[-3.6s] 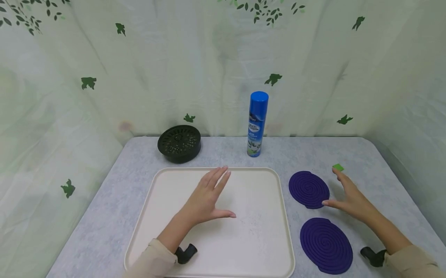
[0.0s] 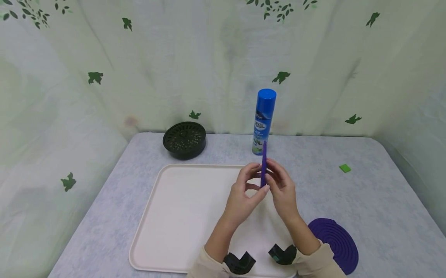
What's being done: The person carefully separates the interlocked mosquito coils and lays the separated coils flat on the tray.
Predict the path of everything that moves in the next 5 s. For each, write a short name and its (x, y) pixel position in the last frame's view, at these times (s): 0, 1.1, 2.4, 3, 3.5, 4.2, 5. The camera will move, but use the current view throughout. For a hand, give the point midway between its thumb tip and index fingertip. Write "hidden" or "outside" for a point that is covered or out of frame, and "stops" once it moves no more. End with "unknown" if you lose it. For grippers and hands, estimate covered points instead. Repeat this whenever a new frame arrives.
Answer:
small purple mosquito coil: (263, 166) (260, 176) (250, 175) (244, 173) (241, 172) (238, 175) (236, 174)
small purple mosquito coil: (264, 166) (262, 176) (266, 175) (265, 176) (266, 175) (268, 179) (272, 177)
left hand: (256, 175) (252, 177) (236, 169) (228, 166) (224, 164) (223, 165) (219, 166)
right hand: (260, 168) (257, 172) (269, 170) (271, 166) (269, 167) (273, 170) (278, 167)

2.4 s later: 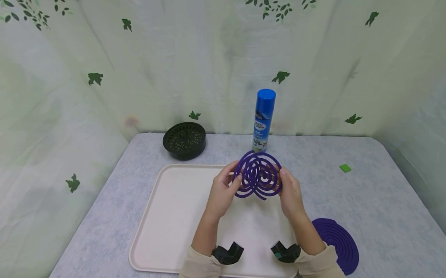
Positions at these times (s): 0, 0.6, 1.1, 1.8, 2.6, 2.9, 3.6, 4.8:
small purple mosquito coil: (250, 175) (244, 173) (240, 172) (238, 175) (235, 174) (234, 170) (231, 167) (196, 185)
small purple mosquito coil: (266, 175) (265, 176) (265, 175) (268, 179) (272, 177) (270, 176) (266, 169) (254, 187)
left hand: (236, 169) (228, 166) (224, 165) (222, 166) (219, 166) (215, 163) (212, 162) (180, 177)
right hand: (269, 170) (271, 166) (269, 167) (272, 170) (278, 167) (276, 167) (275, 167) (261, 181)

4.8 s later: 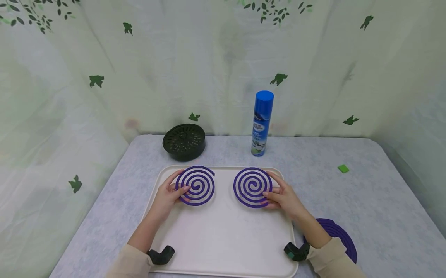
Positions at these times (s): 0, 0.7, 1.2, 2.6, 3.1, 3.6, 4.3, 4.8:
small purple mosquito coil: (253, 188) (252, 190) (251, 189) (240, 189) stops
large purple mosquito coil: (337, 236) (337, 236) (337, 236) (337, 236) (337, 236) (321, 247) hidden (277, 200)
large purple mosquito coil: (337, 236) (337, 236) (337, 236) (337, 236) (337, 236) (321, 247) hidden (277, 200)
left hand: (180, 178) (178, 189) (177, 192) (237, 220) (285, 249) (300, 250) (295, 221) (267, 193)
right hand: (259, 182) (257, 189) (254, 191) (313, 210) (327, 230) (329, 236) (327, 215) (296, 187)

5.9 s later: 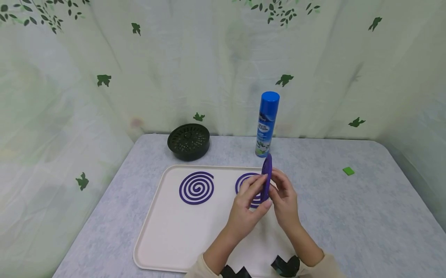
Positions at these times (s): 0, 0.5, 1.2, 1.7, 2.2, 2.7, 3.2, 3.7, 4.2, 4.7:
large purple mosquito coil: (266, 178) (261, 176) (259, 179) (261, 183) (263, 188) (260, 189) (258, 188) (254, 184) (247, 182) (244, 179)
large purple mosquito coil: (268, 178) (263, 176) (262, 179) (265, 184) (267, 188) (264, 190) (262, 188) (269, 183) (273, 181) (273, 177)
left hand: (263, 188) (258, 188) (256, 189) (254, 193) (255, 192) (254, 193) (254, 194) (246, 184) (228, 169) (225, 172)
right hand: (261, 178) (257, 178) (257, 181) (258, 186) (259, 189) (256, 192) (252, 198) (260, 188) (273, 184) (279, 172)

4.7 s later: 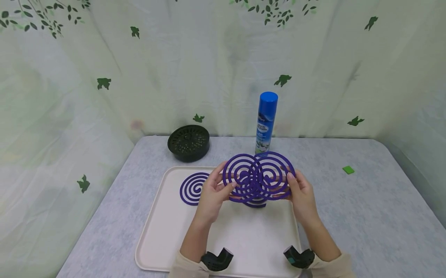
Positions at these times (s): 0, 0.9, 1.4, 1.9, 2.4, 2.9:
large purple mosquito coil: (243, 178) (237, 175) (234, 178) (226, 198) (217, 217) (195, 225)
large purple mosquito coil: (272, 176) (270, 174) (268, 176) (266, 198) (264, 217) (264, 230)
left hand: (224, 172) (217, 169) (214, 170) (207, 186) (199, 203) (178, 212)
right hand: (279, 172) (278, 171) (277, 173) (276, 190) (272, 206) (272, 220)

